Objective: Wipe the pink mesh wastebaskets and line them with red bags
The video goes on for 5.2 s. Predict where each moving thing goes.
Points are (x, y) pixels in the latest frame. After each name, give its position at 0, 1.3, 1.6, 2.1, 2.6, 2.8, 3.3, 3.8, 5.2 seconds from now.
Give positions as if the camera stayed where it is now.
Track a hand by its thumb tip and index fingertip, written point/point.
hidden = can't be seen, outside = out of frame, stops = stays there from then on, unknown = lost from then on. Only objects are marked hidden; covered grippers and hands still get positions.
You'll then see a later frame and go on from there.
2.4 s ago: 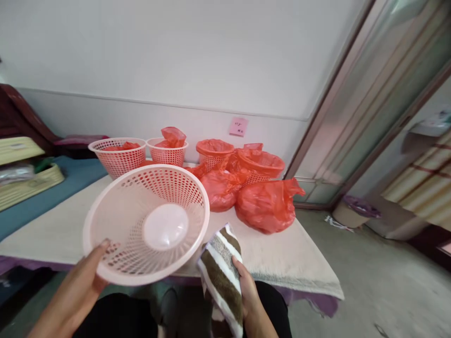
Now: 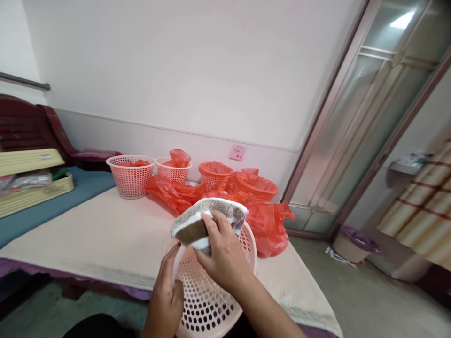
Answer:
pink mesh wastebasket: (210, 286) (168, 263) (181, 272) (179, 257) (177, 261) (168, 261) (191, 283) (182, 267) (193, 253)
brown and white striped cloth: (206, 222) (207, 300) (239, 290) (244, 268) (258, 263) (270, 262) (285, 250) (249, 270) (196, 328)
left hand: (179, 277)/(181, 245) (160, 298)/(158, 291) (152, 313)/(145, 292) (145, 290)/(141, 280) (149, 299)/(145, 291) (143, 300)/(136, 292) (149, 322)/(144, 307) (155, 310)/(148, 303) (175, 300)/(173, 292)
right hand: (203, 246)/(201, 213) (218, 271)/(221, 262) (235, 275)/(240, 268) (231, 266)/(239, 259) (246, 265)/(252, 257) (257, 271)/(261, 260) (279, 249)/(291, 239) (241, 273)/(249, 261) (188, 307)/(185, 305)

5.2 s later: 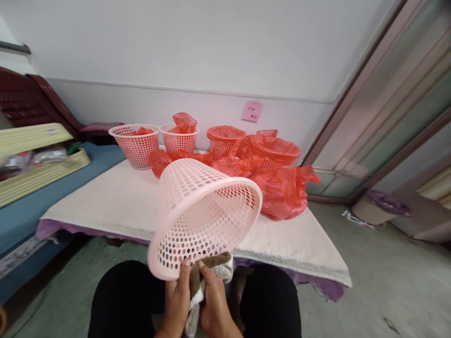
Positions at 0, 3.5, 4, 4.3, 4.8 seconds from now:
pink mesh wastebasket: (203, 218) (234, 262) (232, 261) (231, 254) (236, 254)
brown and white striped cloth: (209, 280) (212, 231) (212, 232) (200, 258) (213, 274)
left hand: (187, 258)/(186, 251) (179, 284)/(181, 273) (181, 282)/(182, 274) (175, 267)/(177, 256) (184, 250)/(190, 237)
right hand: (200, 264)/(198, 261) (195, 233)/(192, 225) (201, 242)/(196, 233) (199, 285)/(186, 267) (210, 308)/(204, 306)

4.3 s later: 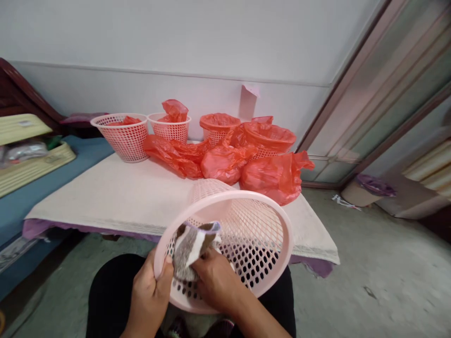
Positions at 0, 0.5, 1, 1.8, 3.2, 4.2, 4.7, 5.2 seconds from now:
pink mesh wastebasket: (225, 242) (231, 242) (238, 236) (231, 248) (233, 251) (221, 234) (211, 246) (207, 237)
brown and white striped cloth: (195, 248) (208, 263) (210, 250) (210, 227) (219, 229) (190, 251) (201, 216) (192, 266)
left hand: (169, 259)/(171, 247) (176, 242)/(182, 228) (184, 252)/(180, 240) (171, 272)/(170, 269) (178, 270)/(175, 269) (173, 255)/(169, 260) (163, 261)/(159, 263) (167, 220)/(160, 226)
right hand: (195, 274)/(181, 258) (206, 295)/(200, 293) (192, 284)/(190, 258) (200, 245)/(194, 233) (208, 229)/(204, 219) (180, 280)/(174, 263) (197, 228)/(193, 217) (189, 303)/(182, 282)

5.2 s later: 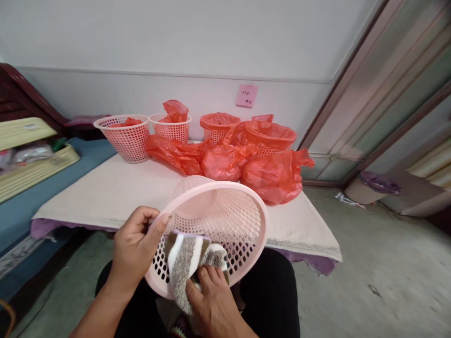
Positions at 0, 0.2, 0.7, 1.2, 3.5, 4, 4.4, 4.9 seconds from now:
pink mesh wastebasket: (208, 235) (210, 233) (212, 227) (219, 240) (207, 222) (183, 224) (175, 227) (194, 243)
brown and white striped cloth: (193, 263) (191, 259) (185, 239) (211, 214) (216, 225) (178, 253) (195, 239) (218, 219)
left hand: (168, 217)/(161, 223) (172, 218)/(166, 218) (167, 268)/(173, 265) (167, 255)/(160, 271) unknown
right hand: (191, 299)/(184, 279) (190, 292)/(180, 271) (181, 268)/(173, 254) (208, 231)/(201, 219) (202, 232)/(205, 213) (160, 292)/(156, 278) unknown

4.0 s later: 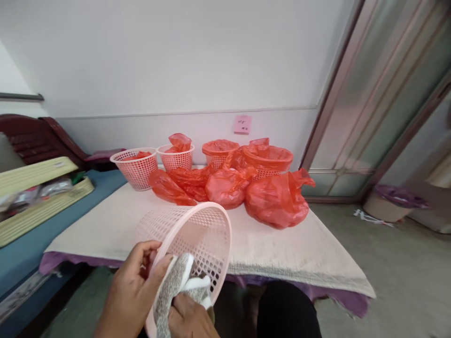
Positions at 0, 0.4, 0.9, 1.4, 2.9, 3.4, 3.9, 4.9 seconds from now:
pink mesh wastebasket: (187, 253) (178, 256) (196, 274) (207, 269) (214, 283) (218, 282) (222, 280) (205, 277)
brown and white striped cloth: (182, 287) (199, 270) (221, 246) (183, 269) (203, 257) (199, 264) (193, 274) (222, 254)
left hand: (168, 256)/(161, 249) (150, 266)/(144, 277) (145, 287)/(144, 308) (154, 287)/(151, 304) (152, 307)/(153, 318) unknown

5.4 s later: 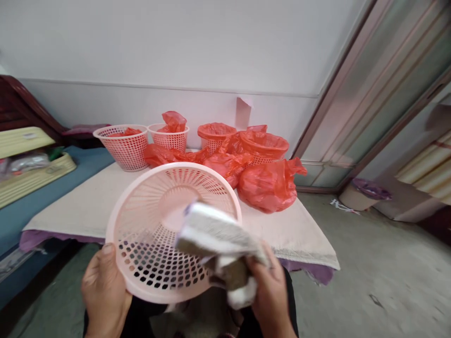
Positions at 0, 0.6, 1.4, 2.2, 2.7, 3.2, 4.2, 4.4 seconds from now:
pink mesh wastebasket: (173, 231) (168, 226) (187, 224) (176, 246) (179, 249) hidden (190, 230) (185, 230)
brown and white striped cloth: (222, 250) (239, 244) (253, 240) (221, 224) (250, 217) (200, 236) (236, 228) (233, 227)
left hand: (114, 243)/(118, 244) (121, 242)/(124, 238) (146, 267)/(133, 246) (164, 264)/(169, 263) (142, 255)/(154, 246) unknown
right hand: (247, 255)/(247, 240) (241, 241)/(241, 231) (251, 237)/(255, 221) (212, 256)/(215, 230) (240, 233)/(238, 219) (203, 253)/(201, 240) (222, 254)/(227, 235) (220, 254)/(224, 237)

